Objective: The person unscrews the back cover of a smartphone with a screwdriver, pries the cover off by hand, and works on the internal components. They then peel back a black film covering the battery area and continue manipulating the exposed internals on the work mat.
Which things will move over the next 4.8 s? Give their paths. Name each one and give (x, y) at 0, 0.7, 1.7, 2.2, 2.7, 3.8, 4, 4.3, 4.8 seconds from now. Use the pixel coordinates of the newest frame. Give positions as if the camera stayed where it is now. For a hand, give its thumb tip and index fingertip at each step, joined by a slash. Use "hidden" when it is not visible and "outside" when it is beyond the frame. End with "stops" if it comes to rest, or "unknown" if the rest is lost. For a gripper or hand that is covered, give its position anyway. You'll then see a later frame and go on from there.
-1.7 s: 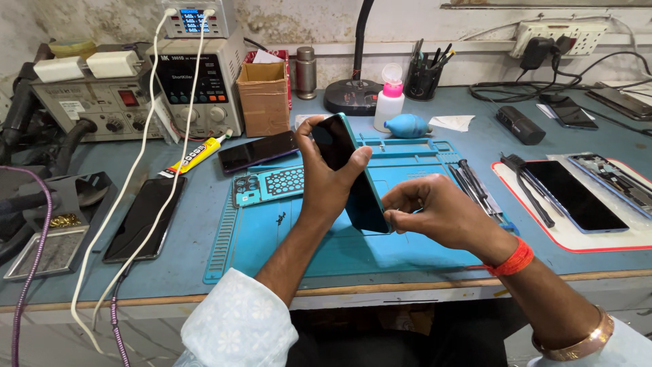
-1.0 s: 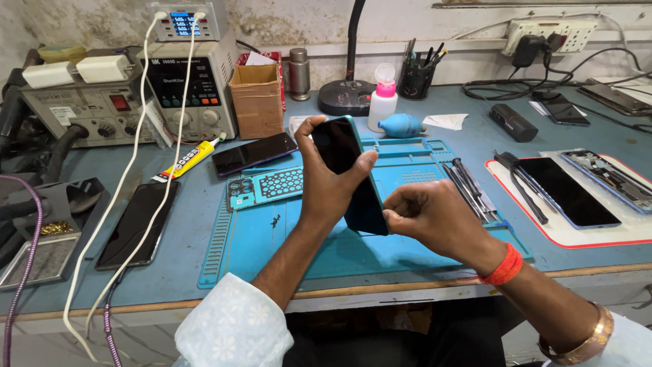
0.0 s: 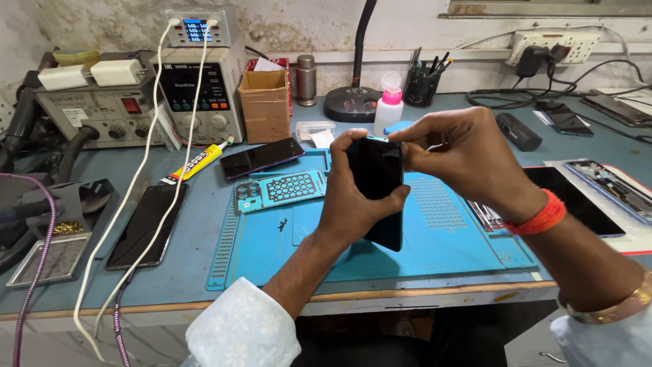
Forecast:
smartphone: (379, 192) (395, 190) (409, 209) (400, 217) (394, 232) (405, 229) (407, 228) (405, 226) (389, 185)
left hand: (409, 190)/(364, 134) (410, 217)/(404, 146) (415, 230)/(452, 165) (429, 229)/(463, 179) (415, 249)/(448, 211) (383, 235)/(362, 160) (384, 231)/(356, 157) (388, 218)/(350, 144) (416, 180)/(370, 126)
right hand: (403, 154)/(395, 138) (440, 188)/(425, 178) (445, 193)/(432, 179) (459, 209)/(458, 207) (466, 240)/(459, 234) (375, 214)/(373, 208) (367, 213)/(359, 204) (371, 204)/(365, 203) (404, 151)/(395, 135)

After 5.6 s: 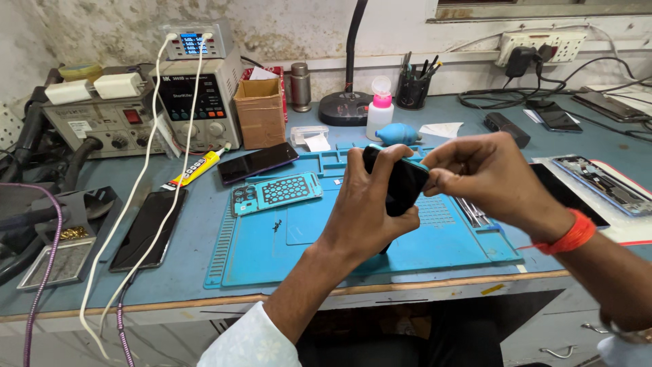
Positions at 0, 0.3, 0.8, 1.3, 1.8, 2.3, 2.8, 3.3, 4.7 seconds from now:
smartphone: (397, 192) (396, 196) (373, 210) (370, 225) (373, 228) (383, 234) (364, 189) (354, 204) (345, 212)
teal phone back frame: hidden hidden hidden hidden hidden hidden hidden (357, 201) (345, 212)
left hand: (412, 213)/(407, 147) (403, 219)/(437, 148) (390, 223)/(444, 170) (414, 237)/(447, 204) (398, 238)/(398, 228) (382, 242)/(388, 221) (356, 178)/(355, 159) (356, 200)/(338, 172) (312, 205)/(356, 185)
right hand: (433, 176)/(424, 168) (446, 199)/(432, 194) (436, 208)/(418, 178) (454, 231)/(443, 218) (442, 240)/(422, 227) (432, 236)/(418, 222) (397, 233)/(384, 213) (372, 262)/(364, 217) (398, 247)/(384, 240)

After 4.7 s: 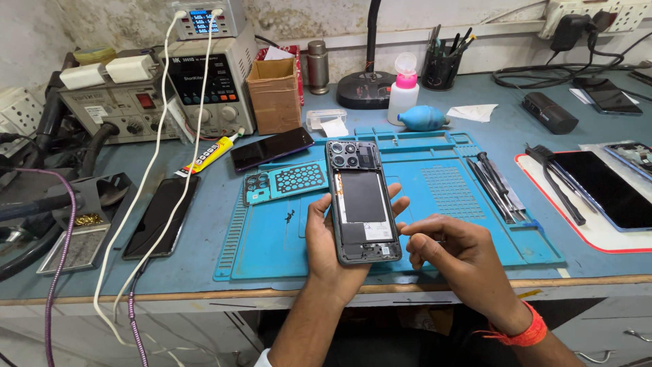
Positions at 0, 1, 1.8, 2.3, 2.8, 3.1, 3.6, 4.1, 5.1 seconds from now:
smartphone: (363, 202) (363, 204) (372, 200) (373, 201) (362, 205) (354, 211) stops
teal phone back frame: (363, 202) (363, 204) (376, 198) (384, 197) (385, 192) (374, 193) (369, 203) (370, 199) (372, 197)
left hand: (327, 194)/(374, 174) (329, 198)/(375, 178) (395, 212)/(342, 162) (397, 212)/(346, 159) (377, 216)/(341, 167) (374, 210)/(353, 178) (371, 216)/(344, 175) (376, 216)/(342, 169) (371, 217)/(335, 170)
right hand: (418, 240)/(404, 232) (416, 241)/(402, 232) (416, 259)/(405, 226) (425, 257)/(410, 223) (420, 252)/(408, 211) (399, 253)/(383, 221) (354, 194)/(344, 177) (357, 185)/(340, 175) (358, 193)/(352, 150)

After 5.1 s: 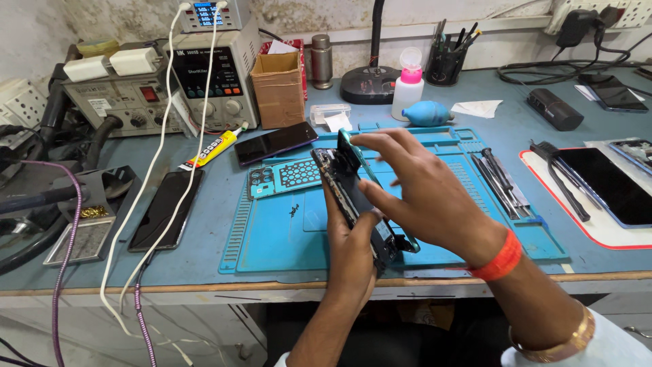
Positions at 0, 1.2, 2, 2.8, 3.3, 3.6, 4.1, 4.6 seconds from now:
smartphone: (354, 206) (317, 222) (379, 211) (379, 222) (388, 225) stops
teal phone back frame: (377, 192) (303, 170) (295, 172) stops
black battery film: hidden (317, 213) (381, 206) (379, 209) (399, 167) (393, 161) (396, 159) (401, 157)
left hand: (375, 212)/(338, 165) (329, 220)/(281, 203) (375, 209)/(377, 173) (354, 191)/(400, 196) (380, 204)/(399, 185) (381, 207)/(397, 184) (380, 210)/(397, 187) (383, 215)/(399, 182)
right hand: (362, 188)/(356, 145) (330, 141)/(331, 142) (420, 208)/(414, 183) (392, 240)/(388, 226) (402, 177)/(402, 172) (397, 168)/(398, 168) (400, 164)/(408, 176) (406, 165)/(409, 167)

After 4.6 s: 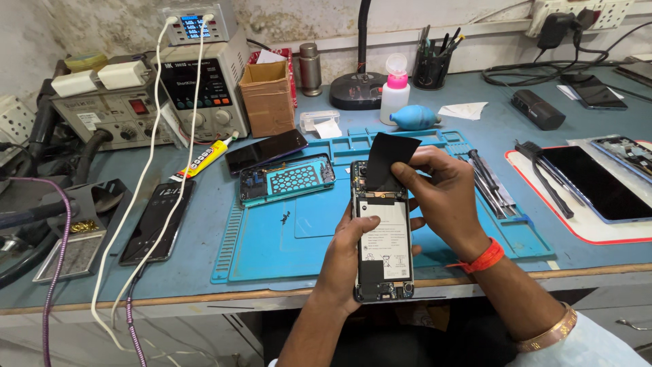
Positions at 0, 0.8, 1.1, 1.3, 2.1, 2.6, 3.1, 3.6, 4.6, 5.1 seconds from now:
smartphone: (382, 230) (374, 229) (374, 229) (375, 230) (398, 219) (390, 214) (385, 213) (389, 223) (378, 229) (379, 229)
black battery film: (390, 161) (381, 223) (386, 221) (386, 223) (408, 226) (395, 206) (389, 194) (401, 156) (362, 158) (364, 158)
left hand: (374, 219)/(390, 186) (360, 221)/(387, 197) (359, 223)/(375, 195) (359, 219)/(378, 193) (394, 208)/(413, 182) (382, 194)/(407, 167) (365, 189)/(396, 172) (390, 210)/(400, 179) (368, 183)/(389, 187) (369, 185)/(385, 189)
right hand: (395, 169)/(398, 170) (400, 209)/(404, 199) (406, 195)/(411, 187) (409, 195)/(413, 183) (448, 182)/(441, 140) (436, 177)/(423, 138) (419, 174)/(405, 139) (400, 172)/(404, 169) (406, 190)/(391, 185) (397, 195)/(393, 187)

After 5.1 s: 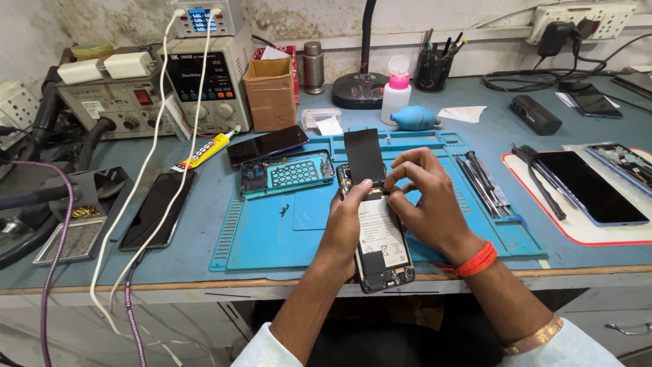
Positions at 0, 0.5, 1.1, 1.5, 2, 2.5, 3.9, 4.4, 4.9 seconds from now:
smartphone: (376, 226) (377, 229) (376, 229) (377, 228) (377, 227) (379, 228) (378, 227) (379, 227) (391, 241)
black battery film: (364, 156) (368, 158) (366, 158) (368, 156) (366, 154) (370, 156) (368, 154) (371, 155) (384, 173)
left hand: (367, 182)/(383, 187) (368, 184)/(384, 189) (367, 184)/(384, 190) (367, 183)/(381, 184) (368, 180)/(391, 181) (371, 182)/(385, 179) (368, 182)/(389, 179) (370, 181)/(375, 173) (384, 200)/(343, 156)
right hand: (395, 193)/(391, 185) (395, 192)/(392, 186) (388, 187)/(391, 185) (390, 187)/(395, 185) (399, 181)/(383, 163) (391, 186)/(376, 169) (393, 183)/(376, 165) (391, 185)/(376, 164) (408, 166)/(404, 149)

